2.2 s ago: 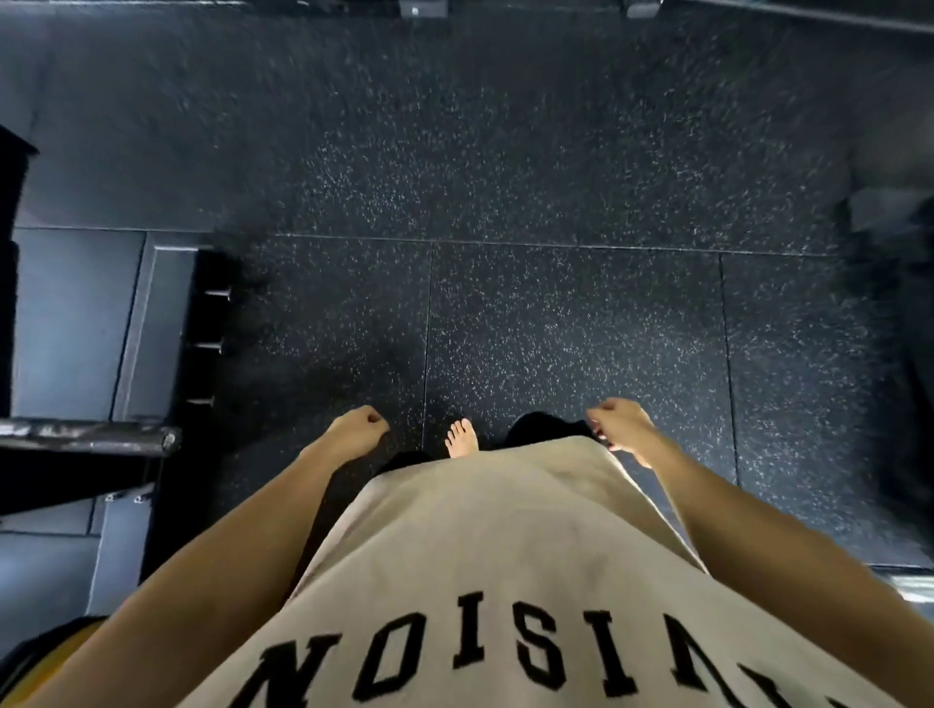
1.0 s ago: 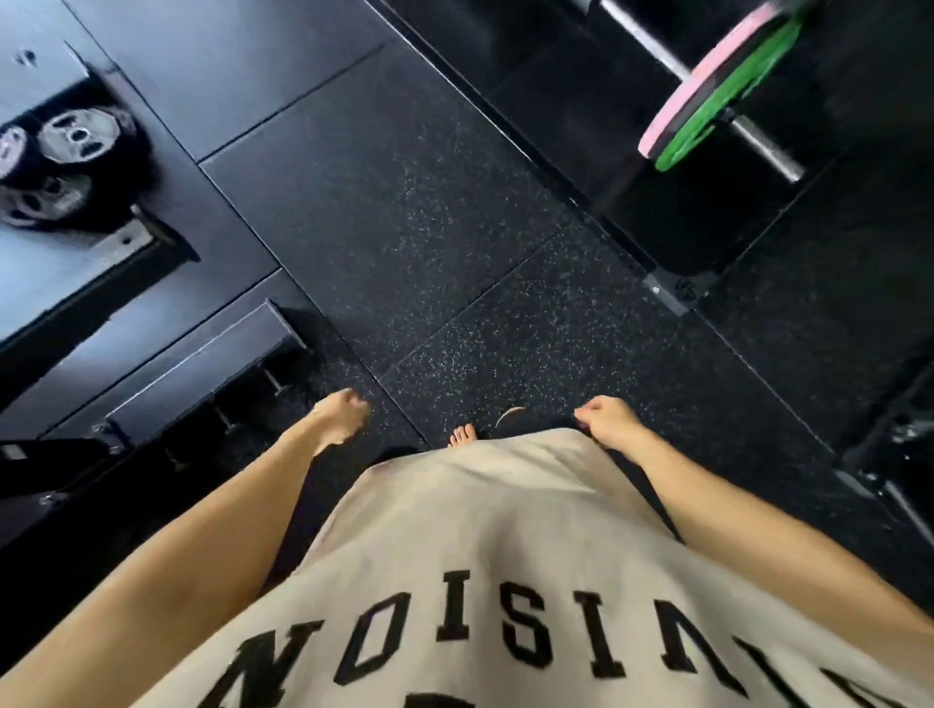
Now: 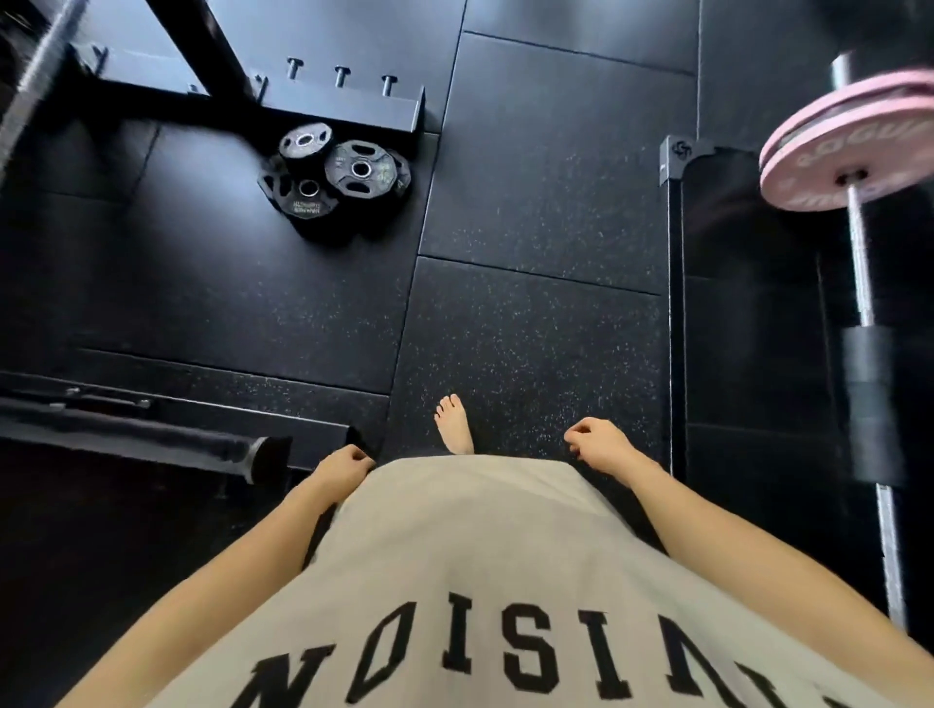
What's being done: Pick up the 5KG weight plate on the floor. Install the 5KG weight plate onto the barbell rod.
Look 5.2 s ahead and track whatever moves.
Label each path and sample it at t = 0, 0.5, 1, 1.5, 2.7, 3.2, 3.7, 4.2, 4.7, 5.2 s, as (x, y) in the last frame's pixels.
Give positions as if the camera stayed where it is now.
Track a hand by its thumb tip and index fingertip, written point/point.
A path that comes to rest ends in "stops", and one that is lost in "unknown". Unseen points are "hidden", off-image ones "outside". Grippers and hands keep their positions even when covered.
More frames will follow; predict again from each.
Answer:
black 5KG Hammer Strength weight plate: (360, 169) (360, 169) (360, 169) (360, 169) (345, 141) outside outside outside (677, 83) (654, 590)
left hand: (369, 458)/(367, 463) (338, 268)/(339, 277) (311, 146)/(316, 158) (322, 145)/(327, 151) (333, 158)/(333, 169) outside outside outside (876, 147)/(790, 132) outside/(806, 651)
right hand: (566, 434)/(565, 438) (507, 230)/(506, 239) (439, 68)/(442, 77) (373, 83)/(380, 94) (355, 117)/(360, 115) outside outside outside (548, 17)/(550, 51) (453, 613)/(478, 551)

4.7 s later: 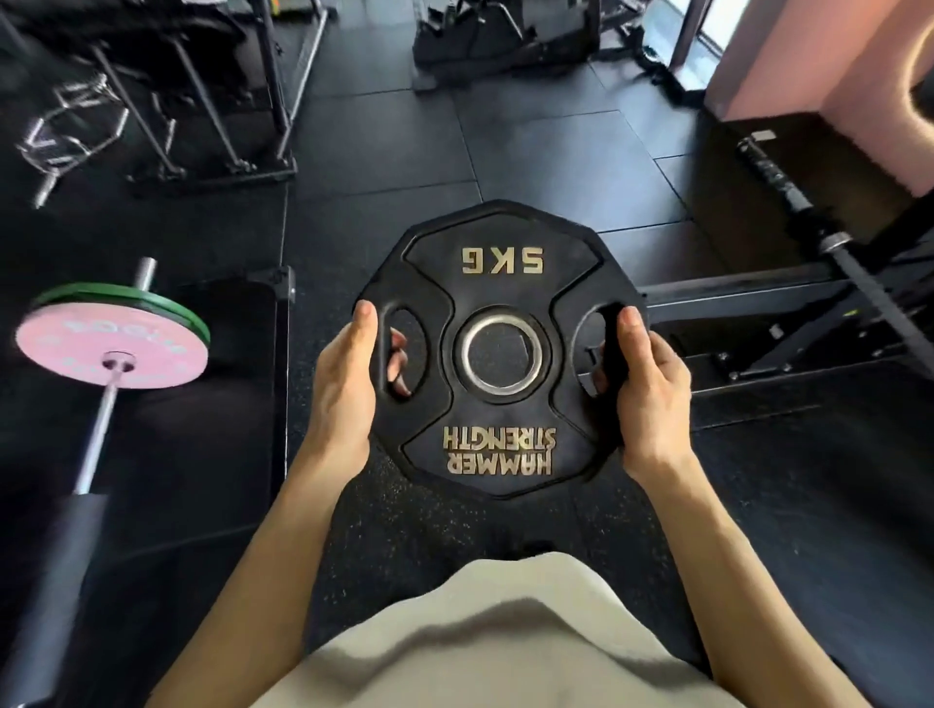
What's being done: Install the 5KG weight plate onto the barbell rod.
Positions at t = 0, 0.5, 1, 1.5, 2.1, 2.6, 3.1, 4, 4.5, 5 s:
black 5KG Hammer Strength weight plate: (499, 353) (445, 132) (447, 14) outside outside outside outside outside outside outside
left hand: (366, 295)/(403, 342) (356, 101)/(384, 136) outside/(404, 16) outside outside outside outside outside outside outside
right hand: (618, 299)/(603, 346) (526, 100)/(517, 139) outside/(499, 23) outside outside outside outside outside outside outside

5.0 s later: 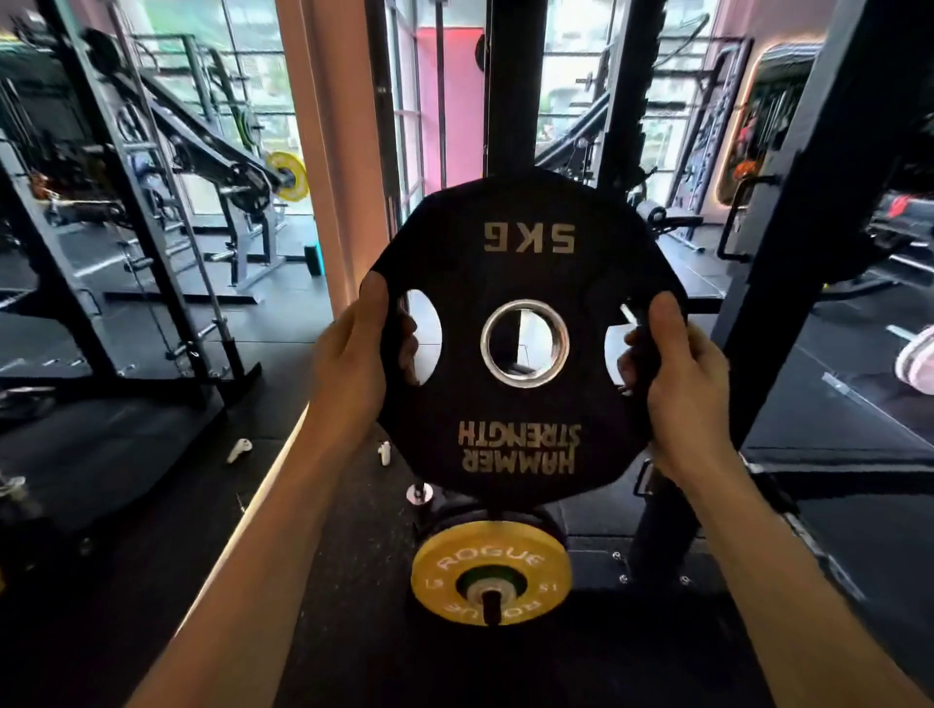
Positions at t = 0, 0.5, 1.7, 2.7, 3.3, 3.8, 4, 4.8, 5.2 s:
black 5KG Hammer Strength weight plate: (524, 343) (533, 220) (512, 206) (511, 199) hidden hidden hidden hidden hidden
left hand: (376, 269)/(414, 328) (432, 159)/(460, 205) (444, 180)/(455, 192) (458, 312)/(452, 306) (437, 577)/(431, 585) outside outside outside outside
right hand: (661, 288)/(634, 332) (629, 181)/(612, 218) (576, 180)/(566, 202) (544, 313)/(550, 314) (540, 583)/(546, 599) outside outside unknown

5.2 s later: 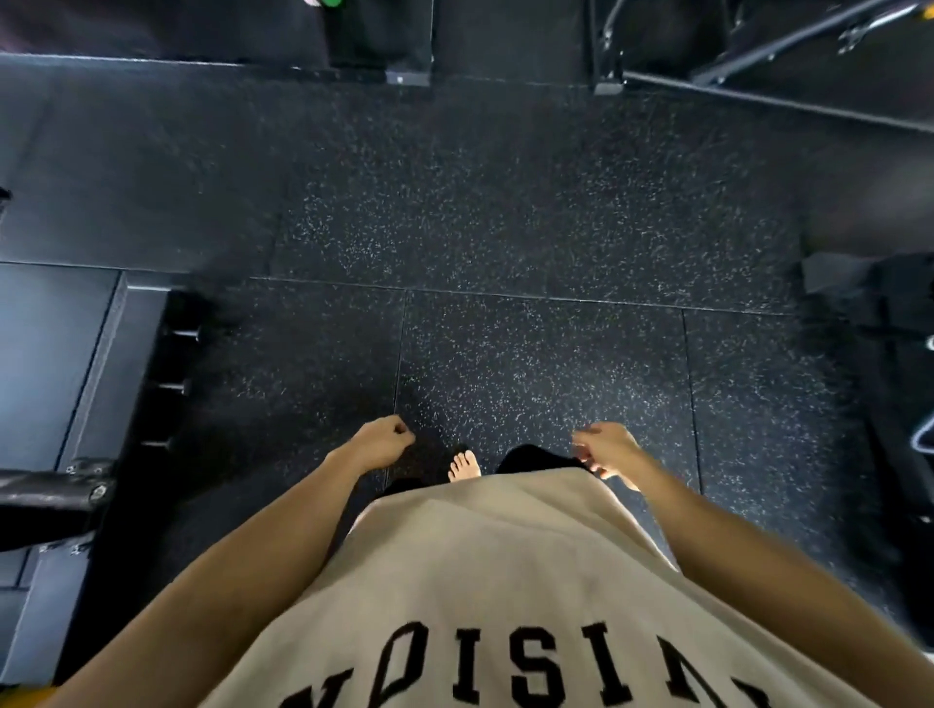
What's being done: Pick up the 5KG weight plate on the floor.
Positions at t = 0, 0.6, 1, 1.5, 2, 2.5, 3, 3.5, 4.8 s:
left hand: (411, 428)/(407, 431) (320, 218)/(319, 231) (193, 141)/(199, 157) (28, 77)/(44, 98) outside outside outside outside outside
right hand: (570, 434)/(574, 443) (442, 171)/(448, 175) (285, 70)/(293, 74) outside outside outside outside outside outside

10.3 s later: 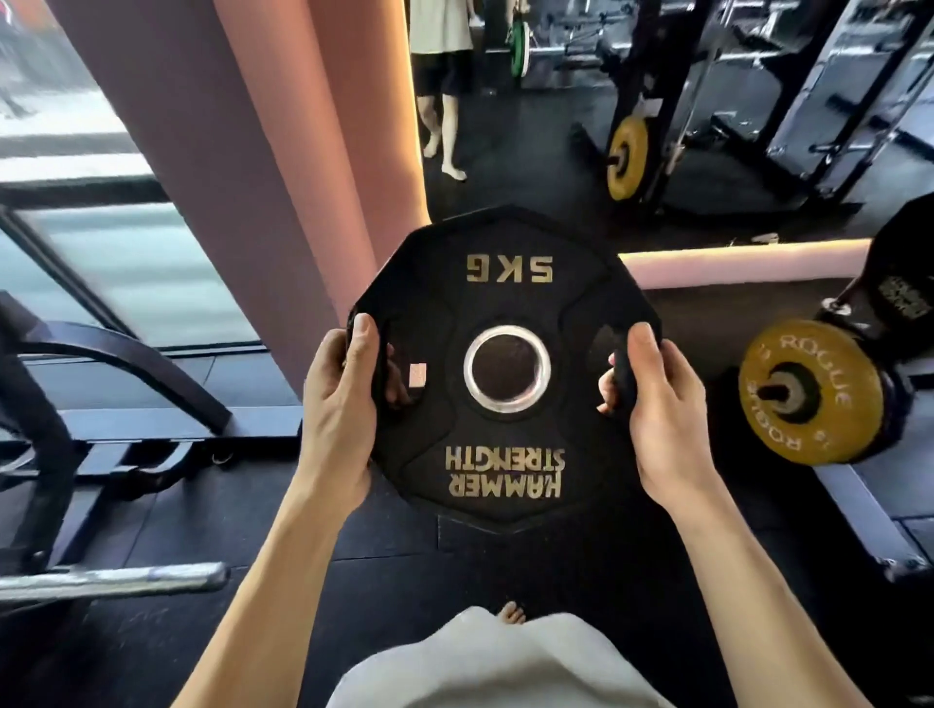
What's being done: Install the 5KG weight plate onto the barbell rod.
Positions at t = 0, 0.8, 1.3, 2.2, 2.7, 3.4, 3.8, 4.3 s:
black 5KG Hammer Strength weight plate: (505, 369) (590, 135) (740, 109) outside outside outside outside outside
left hand: (366, 317)/(387, 354) (537, 81)/(544, 113) (712, 54)/(709, 76) outside outside outside outside outside
right hand: (636, 323)/(610, 362) (670, 128)/(653, 143) (831, 110)/(806, 127) outside outside outside outside outside

